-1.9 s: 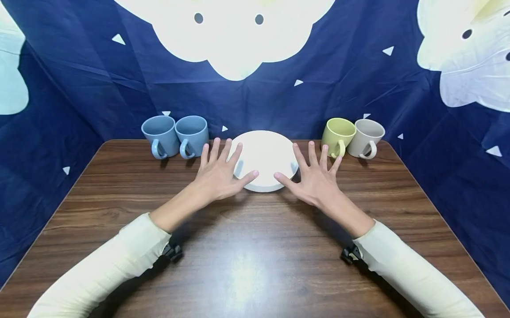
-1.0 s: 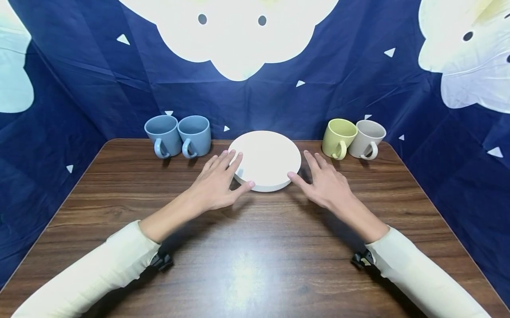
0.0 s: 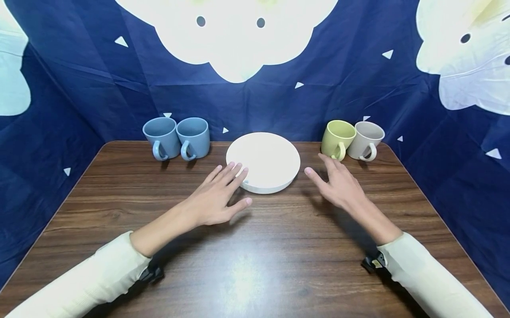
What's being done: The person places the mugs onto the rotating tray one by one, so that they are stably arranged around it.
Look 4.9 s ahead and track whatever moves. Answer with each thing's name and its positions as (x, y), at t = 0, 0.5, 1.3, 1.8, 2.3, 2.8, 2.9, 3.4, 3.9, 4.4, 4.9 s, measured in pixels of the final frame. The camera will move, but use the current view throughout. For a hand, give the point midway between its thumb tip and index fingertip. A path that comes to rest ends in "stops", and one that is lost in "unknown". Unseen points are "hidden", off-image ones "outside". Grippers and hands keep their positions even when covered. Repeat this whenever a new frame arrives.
right hand: (308, 160) (324, 157) (343, 149) (341, 148) (339, 148) (330, 149) (329, 149) (326, 149) (321, 148) (322, 150) (326, 150)

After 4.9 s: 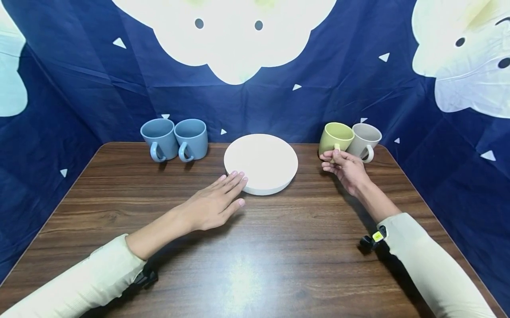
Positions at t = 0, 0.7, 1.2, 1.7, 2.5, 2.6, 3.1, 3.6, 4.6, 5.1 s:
green mug: (336, 140) (327, 140) (322, 139) (316, 140) (302, 144) (300, 145) (291, 150) (283, 156) (279, 157) (271, 161)
right hand: (324, 151) (317, 153) (313, 155) (307, 157) (296, 162) (294, 163) (286, 168) (279, 172) stops

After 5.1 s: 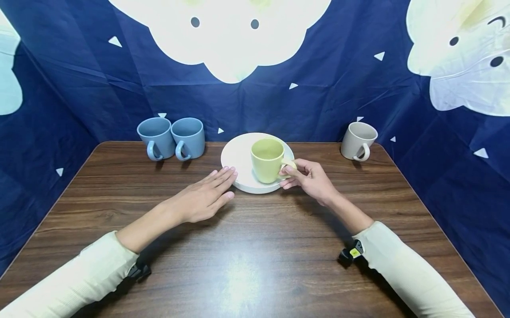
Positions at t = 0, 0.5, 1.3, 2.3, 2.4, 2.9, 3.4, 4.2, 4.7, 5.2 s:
green mug: (268, 160) (264, 162) (264, 164) (258, 166) (257, 166) (259, 166) (257, 166) (255, 166) stops
right hand: (277, 169) (275, 170) (278, 169) (273, 172) (272, 172) (273, 173) (273, 175) (283, 174) (287, 177) (284, 184)

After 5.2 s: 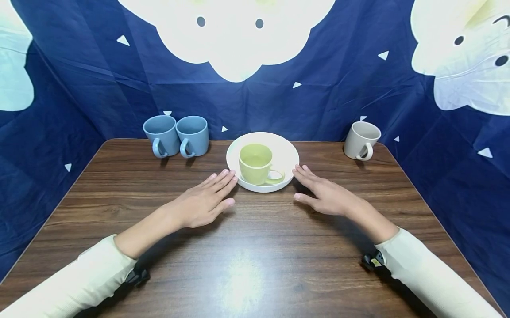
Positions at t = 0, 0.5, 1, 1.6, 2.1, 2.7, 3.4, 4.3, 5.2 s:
green mug: (256, 163) (250, 162) (247, 160) (243, 156) (240, 151) (240, 145) stops
right hand: (287, 183) (283, 189) (279, 193) (271, 198) (260, 203) (262, 201) (286, 190) (312, 180) (332, 170)

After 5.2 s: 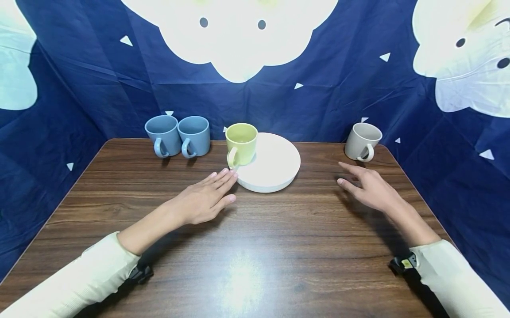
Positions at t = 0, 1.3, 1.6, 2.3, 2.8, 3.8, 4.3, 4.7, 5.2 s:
right hand: (334, 171) (353, 165) (355, 164) (357, 162) (365, 157) (363, 152) (357, 150) stops

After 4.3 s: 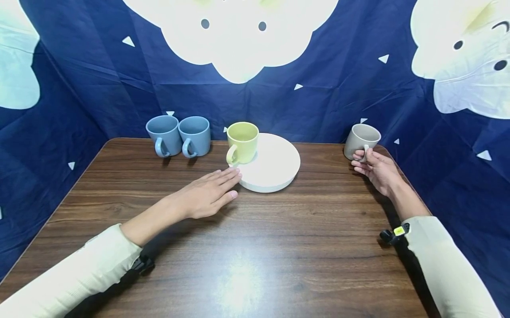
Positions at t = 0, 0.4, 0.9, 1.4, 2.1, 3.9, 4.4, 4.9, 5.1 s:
light gray mug: (362, 142) (362, 142) (361, 143) (365, 142) (359, 143) (331, 144) (324, 145) (318, 145) (317, 144)
right hand: (357, 150) (354, 151) (355, 154) (357, 154) (354, 155) (331, 161) (325, 161) (320, 161) (318, 160)

